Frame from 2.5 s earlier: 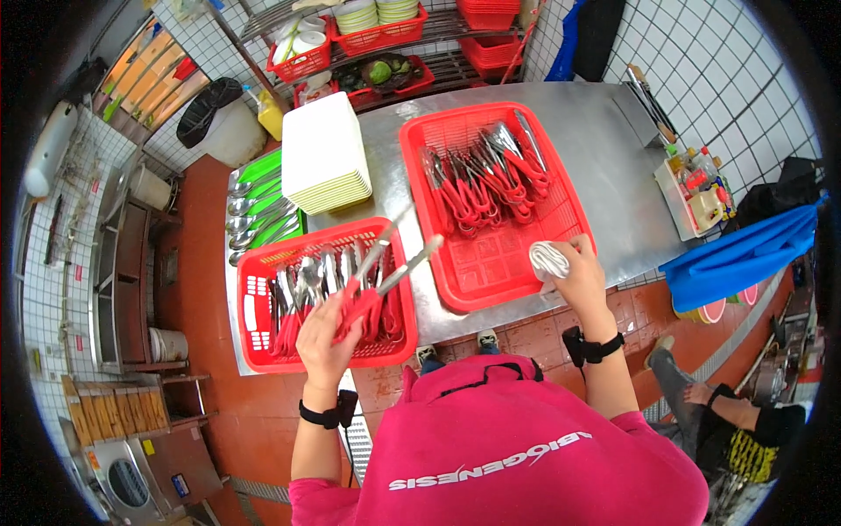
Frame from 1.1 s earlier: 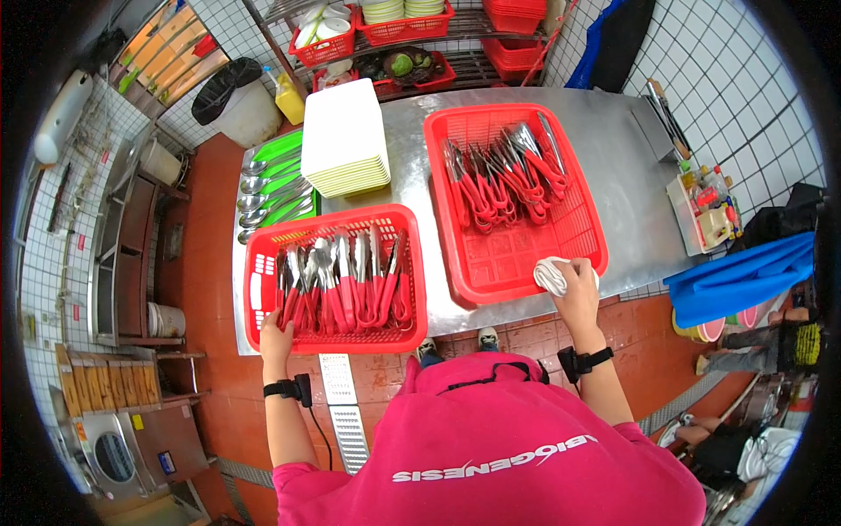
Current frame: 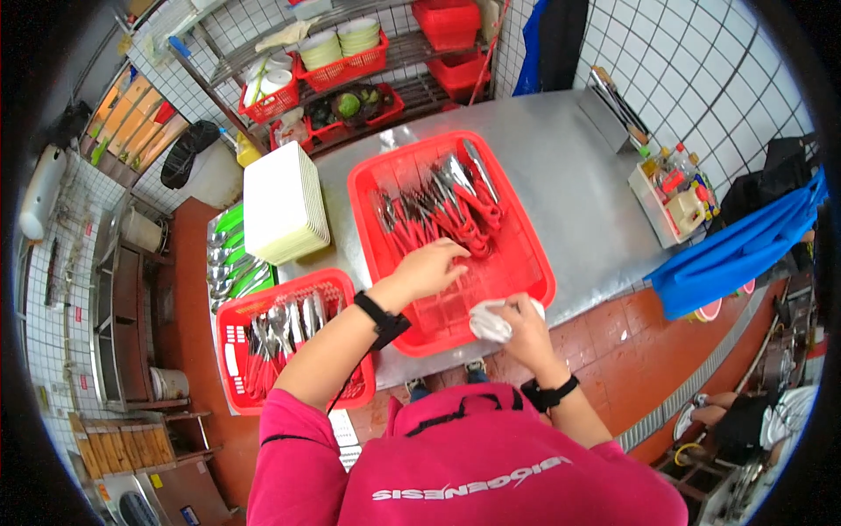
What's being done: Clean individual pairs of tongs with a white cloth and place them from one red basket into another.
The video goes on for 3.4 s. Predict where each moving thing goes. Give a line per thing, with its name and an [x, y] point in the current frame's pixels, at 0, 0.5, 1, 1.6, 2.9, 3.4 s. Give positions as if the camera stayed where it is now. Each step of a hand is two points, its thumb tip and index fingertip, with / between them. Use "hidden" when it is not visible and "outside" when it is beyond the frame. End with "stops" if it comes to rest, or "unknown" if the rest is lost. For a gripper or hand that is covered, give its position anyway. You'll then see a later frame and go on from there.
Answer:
white cloth: [491, 321] [491, 329] [490, 330] [495, 308] [326, 368] [425, 395]
red-handled steel tongs: hidden [468, 191] [462, 199] [409, 266] [301, 388] [273, 384]
left hand: [463, 270]/[465, 252] [483, 228]/[486, 201] [460, 226]/[442, 210] [396, 318]/[399, 318] [293, 424]/[300, 413] [276, 418]/[282, 410]
right hand: [499, 330]/[492, 309] [499, 340]/[489, 315] [499, 338]/[488, 315] [497, 323]/[495, 291] [337, 371]/[320, 350] [433, 400]/[422, 378]

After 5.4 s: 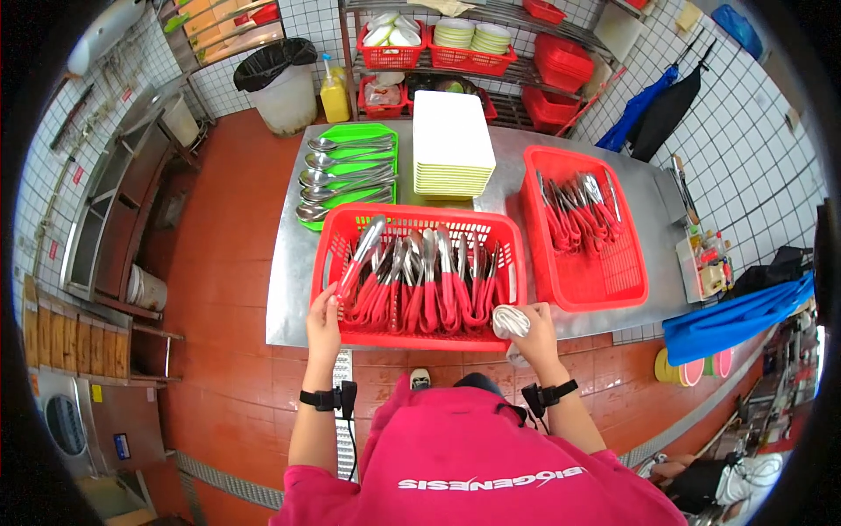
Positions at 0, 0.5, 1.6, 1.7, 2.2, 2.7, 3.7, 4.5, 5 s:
white cloth: [510, 323] [510, 322] [508, 317] [505, 319] [504, 326] [595, 295] [615, 300] stops
red-handled steel tongs: hidden hidden hidden hidden hidden hidden [591, 211] [595, 218] [572, 242]
left hand: [334, 296]/[337, 285] [351, 305]/[345, 288] [365, 308]/[354, 296] [364, 310]/[355, 303] [376, 316]/[364, 316] [398, 292]/[387, 277] [598, 238]/[592, 228] [591, 229]/[577, 227] [550, 261]/[546, 265]
right hand: [511, 331]/[515, 309] [510, 331]/[514, 308] [507, 328]/[514, 307] [505, 329]/[511, 308] [502, 335]/[507, 312] [595, 305]/[600, 278] [613, 309]/[620, 290] stops

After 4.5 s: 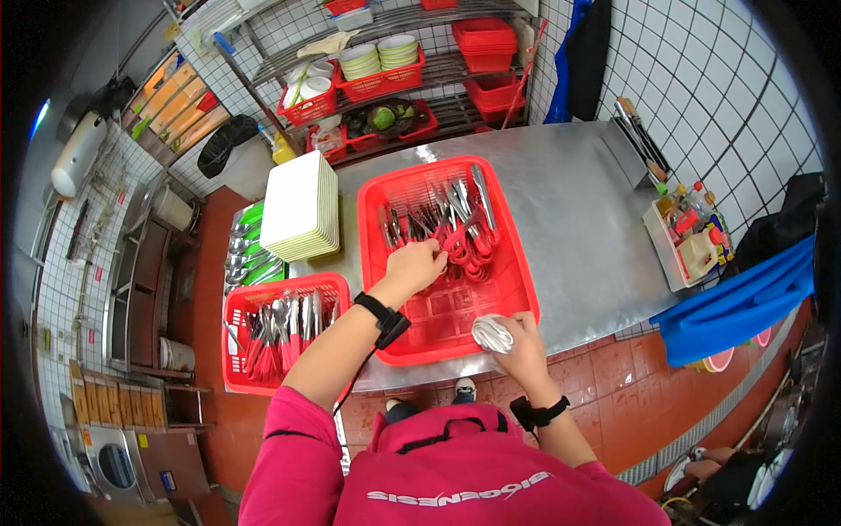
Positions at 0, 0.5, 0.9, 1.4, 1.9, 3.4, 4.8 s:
white cloth: [491, 334] [498, 333] [418, 332] [338, 342] [306, 387] [299, 376] [319, 377]
red-handled steel tongs: [455, 237] [398, 285] [358, 339] [300, 379] [285, 386] [292, 399] [238, 348]
left hand: [445, 254]/[434, 254] [360, 315]/[369, 317] [330, 370]/[328, 375] [281, 410]/[286, 407] [268, 420]/[276, 416] [268, 433]/[268, 424] [233, 375]/[241, 377]
right hand: [491, 345]/[496, 320] [499, 345]/[502, 317] [424, 349]/[419, 315] [346, 349]/[335, 323] [310, 394]/[301, 372] [312, 381]/[292, 359] [325, 384]/[315, 362]

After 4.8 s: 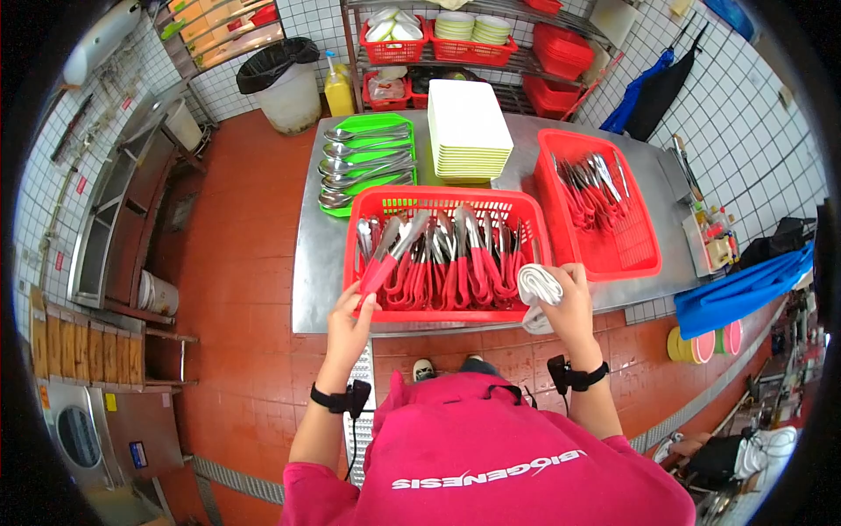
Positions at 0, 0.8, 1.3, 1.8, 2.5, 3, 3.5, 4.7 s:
white cloth: [539, 288] [524, 301] [526, 301] [520, 302] [530, 298] [594, 279] [619, 277] [612, 281]
left hand: [372, 297]/[376, 301] [391, 272]/[387, 279] [401, 282]/[383, 267] [410, 292]/[401, 268] [411, 299]/[404, 275] [399, 302]/[393, 278] [509, 254]/[501, 241] [611, 224]/[614, 214]
right hand: [540, 297]/[545, 268] [524, 310]/[529, 282] [527, 312]/[532, 284] [526, 312]/[526, 284] [531, 307]/[535, 278] [595, 288]/[601, 263] [617, 284]/[625, 266] [612, 289]/[616, 272]

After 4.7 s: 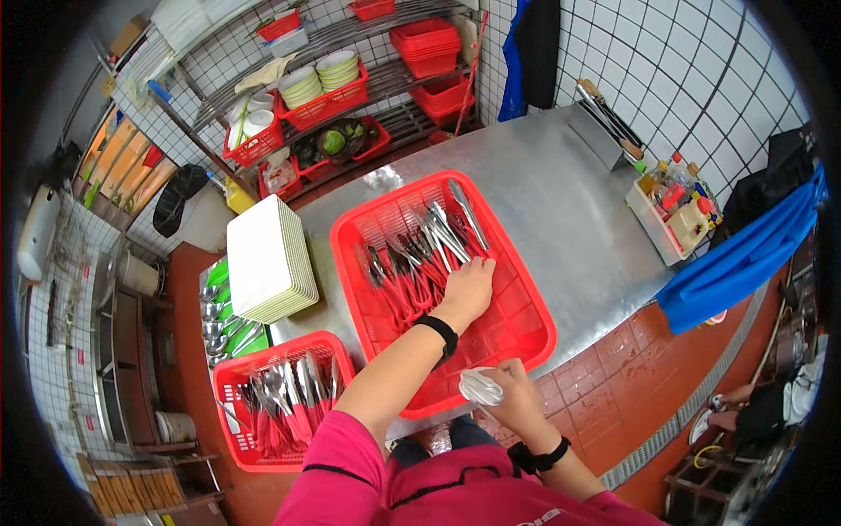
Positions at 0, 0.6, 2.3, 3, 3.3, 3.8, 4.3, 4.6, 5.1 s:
white cloth: [480, 387] [478, 388] [305, 418] [315, 420] [285, 450] [309, 411] [274, 453] [280, 428] [317, 419]
steel tongs with red trim: [469, 216] [474, 222] [269, 474] [235, 444] [235, 439] [261, 465] [245, 441] [260, 451] [215, 427]
left hand: [487, 285]/[490, 267] [502, 264]/[487, 254] [295, 491]/[292, 484] [253, 473]/[258, 471] [252, 465]/[259, 468] [266, 489]/[270, 487] [251, 459]/[254, 467] [261, 469]/[264, 479] [235, 457]/[241, 460]
right hand: [481, 396]/[483, 373] [478, 400]/[482, 374] [316, 424]/[293, 403] [329, 425]/[304, 403] [297, 455]/[272, 437] [315, 418]/[299, 398] [287, 459]/[260, 447] [291, 425]/[263, 414] [327, 421]/[306, 404]

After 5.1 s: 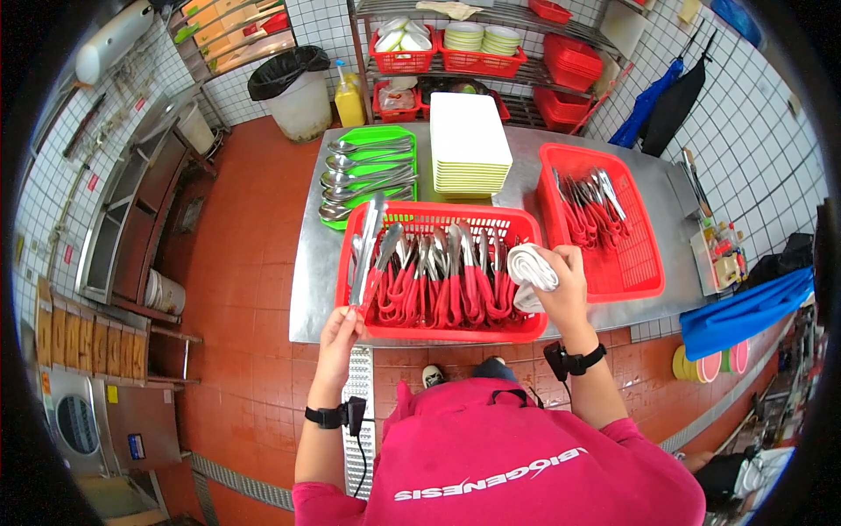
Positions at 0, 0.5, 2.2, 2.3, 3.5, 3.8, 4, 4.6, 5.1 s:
white cloth: [531, 271] [532, 285] [644, 283] [644, 283] [626, 294] [626, 294] [626, 293] [625, 294] [631, 276]
steel tongs with red trim: [371, 255] [399, 267] [429, 256] [429, 256] hidden hidden hidden hidden hidden
red-handled steel tongs: hidden hidden hidden hidden hidden [611, 206] [609, 206] [623, 213] [575, 253]
left hand: [352, 310]/[358, 317] [384, 304]/[375, 303] [506, 253]/[505, 238] [518, 253]/[517, 237] [612, 241]/[613, 227] [613, 229]/[609, 214] [613, 228]/[604, 220] [611, 215]/[601, 220] [557, 284]/[554, 283]
right hand: [534, 277]/[538, 249] [535, 291]/[539, 263] [642, 292]/[651, 271] [641, 293]/[650, 272] [625, 302]/[630, 284] [625, 303]/[629, 284] [625, 302]/[630, 283] [624, 303]/[628, 284] [628, 286]/[635, 262]

